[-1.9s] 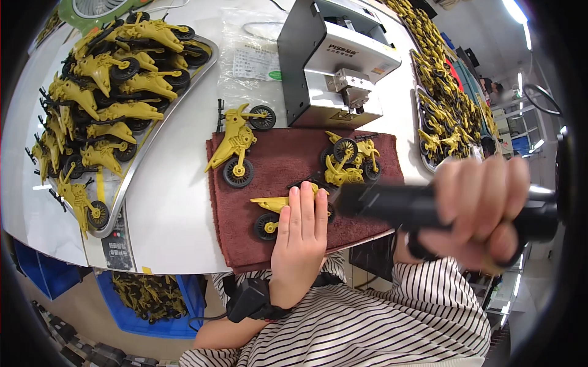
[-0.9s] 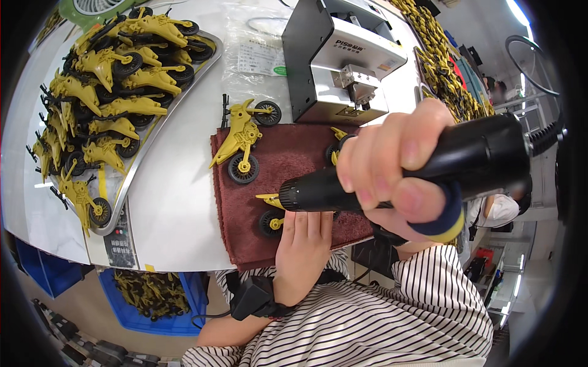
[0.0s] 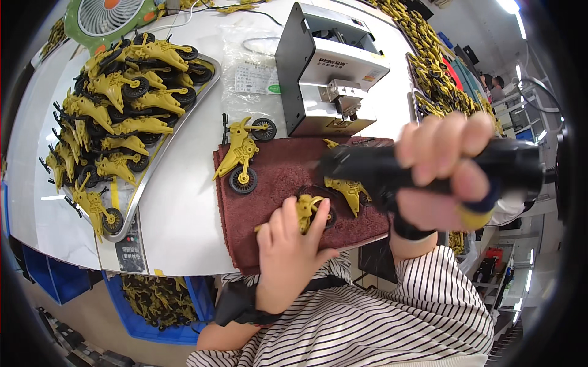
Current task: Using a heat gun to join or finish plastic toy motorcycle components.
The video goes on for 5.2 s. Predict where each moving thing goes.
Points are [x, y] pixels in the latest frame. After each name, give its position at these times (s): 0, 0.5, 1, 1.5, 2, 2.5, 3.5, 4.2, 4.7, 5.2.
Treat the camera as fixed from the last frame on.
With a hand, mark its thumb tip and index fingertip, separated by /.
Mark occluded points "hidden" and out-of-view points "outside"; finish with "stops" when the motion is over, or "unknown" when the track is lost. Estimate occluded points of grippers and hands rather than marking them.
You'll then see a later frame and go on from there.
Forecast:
black electric screwdriver: [430, 169] [442, 101] [455, 162] [412, 212] [396, 212] [393, 230] [421, 179] [434, 180] [435, 102] [377, 226]
yellow toy motorcycle: [301, 215] [135, 303] hidden hidden hidden hidden hidden hidden hidden hidden
yellow toy motorcycle: [241, 150] [241, 150] [254, 172] [300, 203] [300, 202] [300, 202] [305, 203] [304, 203] [301, 203] [292, 206]
left hand: [328, 254]/[320, 207] [137, 296]/[119, 286] [253, 197]/[244, 167] [292, 224]/[290, 197] [295, 225]/[292, 197] [295, 226]/[293, 199] [294, 227]/[297, 197] [292, 225]/[294, 197] [289, 224]/[295, 193] [338, 239]/[326, 194]
right hand: [455, 175]/[465, 144] [455, 85]/[456, 70] [487, 163]/[489, 141] [420, 247]/[440, 213] [398, 247]/[421, 214] [381, 265]/[406, 237] [449, 199]/[461, 166] [464, 196]/[477, 167] [456, 91]/[455, 76] [375, 272]/[401, 232]

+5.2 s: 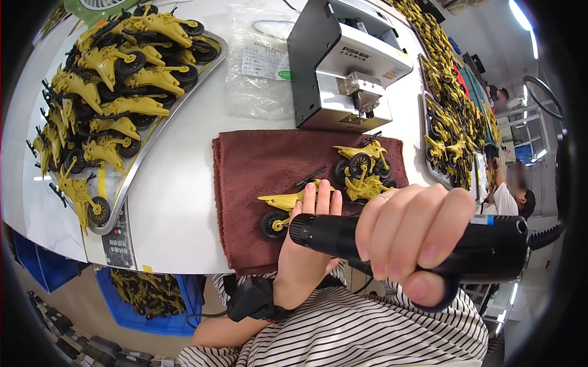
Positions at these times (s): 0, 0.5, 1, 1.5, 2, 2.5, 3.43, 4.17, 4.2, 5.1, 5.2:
black electric screwdriver: [411, 243] [398, 255] [400, 279] [471, 127] [454, 186] [406, 189] [473, 121] [500, 192] [499, 195] [441, 239] [439, 247]
yellow toy motorcycle: [296, 202] [298, 202] [305, 201] [297, 203] [300, 203] [282, 210] [273, 244] hidden hidden hidden hidden
yellow toy motorcycle: [365, 186] [365, 186] [365, 186] [365, 186] [365, 186] [365, 186] [365, 186] [365, 186] [364, 182] [331, 216] [336, 216]
left hand: [339, 240]/[333, 192] [339, 225]/[336, 193] [342, 227]/[341, 192] [334, 253]/[337, 196] [334, 254]/[338, 202] [332, 236]/[332, 210] [257, 263]/[255, 228] [389, 222]/[385, 188] [386, 222]/[381, 191] [320, 233]/[322, 210] [324, 234]/[328, 208]
right hand: [404, 292]/[436, 252] [388, 299]/[419, 268] [375, 308]/[409, 281] [505, 124]/[507, 109] [488, 202]/[498, 167] [345, 226]/[384, 172] [497, 113]/[495, 99] [522, 198]/[528, 180] [522, 205]/[528, 188] [434, 271]/[455, 247] [428, 277]/[450, 254]

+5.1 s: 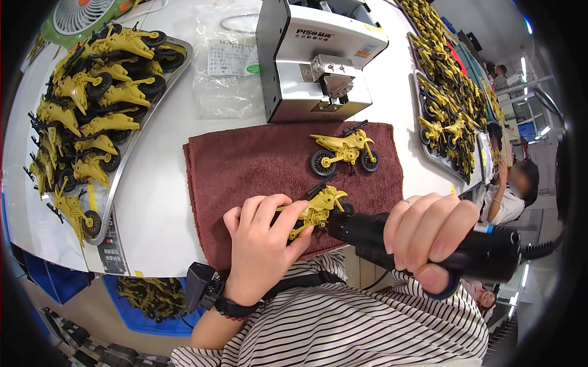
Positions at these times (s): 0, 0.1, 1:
black electric screwdriver: [424, 242] [422, 252] [459, 87]
yellow toy motorcycle: [311, 213] [315, 213] [295, 206]
left hand: [304, 231]/[303, 207] [309, 232]/[309, 205] [291, 226]/[292, 195]
right hand: [416, 281]/[442, 252] [408, 287]/[435, 262] [484, 73]/[482, 55]

